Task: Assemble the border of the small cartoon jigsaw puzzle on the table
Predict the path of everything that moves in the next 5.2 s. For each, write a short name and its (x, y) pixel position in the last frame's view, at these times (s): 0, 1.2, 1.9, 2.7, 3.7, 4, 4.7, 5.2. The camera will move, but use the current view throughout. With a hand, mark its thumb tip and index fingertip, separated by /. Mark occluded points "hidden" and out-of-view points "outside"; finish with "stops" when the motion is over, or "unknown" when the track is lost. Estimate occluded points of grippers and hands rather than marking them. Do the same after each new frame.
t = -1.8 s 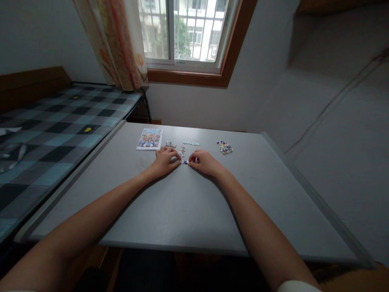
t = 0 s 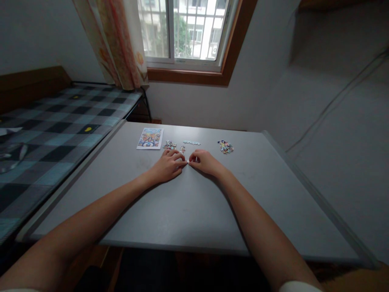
left hand: (182, 168)/(188, 165) (178, 165)/(183, 164) (177, 164)/(182, 162) (172, 159)/(175, 159) (161, 150)/(161, 144) (162, 152)/(162, 146) (164, 153)/(164, 148) (166, 154)/(168, 149)
right hand: (190, 163)/(190, 163) (205, 164)/(204, 165) (203, 165)/(204, 166) (201, 166)/(202, 167) (208, 152)/(210, 155) stops

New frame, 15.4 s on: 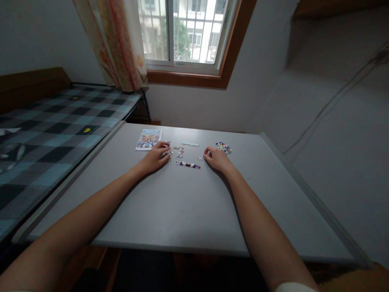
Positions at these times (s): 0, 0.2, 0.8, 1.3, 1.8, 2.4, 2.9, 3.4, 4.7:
small purple puzzle piece: (169, 148) (174, 149) (178, 153) (178, 154) (179, 159) stops
left hand: (170, 155)/(173, 151) (172, 154)/(176, 151) (177, 157)/(178, 153) (175, 163)/(176, 149) (176, 163)/(176, 151) (176, 163)/(176, 155) (177, 164)/(179, 163) stops
right hand: (205, 155)/(204, 156) (198, 150)/(197, 151) (178, 155)/(178, 153) (180, 155)/(178, 154) (181, 159)/(178, 159) (180, 161)/(178, 158) (183, 159)/(182, 159) (184, 157)/(181, 156) (186, 156)/(180, 155)

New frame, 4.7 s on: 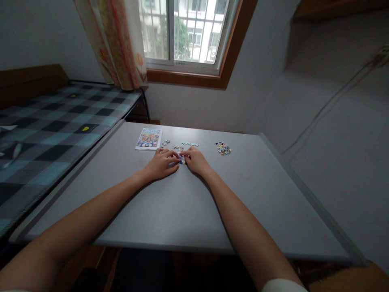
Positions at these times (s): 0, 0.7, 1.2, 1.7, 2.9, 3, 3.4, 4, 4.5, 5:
left hand: (178, 166)/(180, 164) (178, 165)/(180, 163) (172, 160)/(176, 158) (173, 163)/(177, 162) (173, 164)/(178, 162) (173, 164)/(178, 161) (172, 164)/(178, 160) (173, 164)/(177, 161) (173, 164)/(177, 161) (152, 144)/(155, 140)

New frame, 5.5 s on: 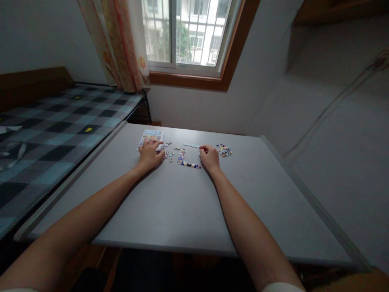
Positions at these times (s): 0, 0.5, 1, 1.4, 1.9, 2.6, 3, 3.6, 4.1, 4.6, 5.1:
small pale puzzle piece: hidden hidden hidden hidden hidden hidden (169, 150) (175, 151) (177, 154) (187, 150) (188, 150)
left hand: (163, 150)/(163, 143) (173, 156)/(172, 146) (174, 158)/(175, 149) (173, 156)/(173, 148) (172, 156)/(172, 149) (168, 152)/(171, 148) (170, 151)/(171, 149) (173, 154)/(176, 152) (177, 158)/(177, 151) (153, 144)/(156, 137) (157, 148)/(161, 141)
right hand: (202, 150)/(198, 149) (202, 150)/(198, 150) (202, 150)/(198, 149) (201, 150)/(198, 150) (201, 150)/(197, 150) (209, 147)/(204, 145) (209, 147)/(205, 145) (197, 146)/(192, 145) (178, 156)/(177, 156) (188, 150)/(187, 151) (189, 150)/(188, 151)

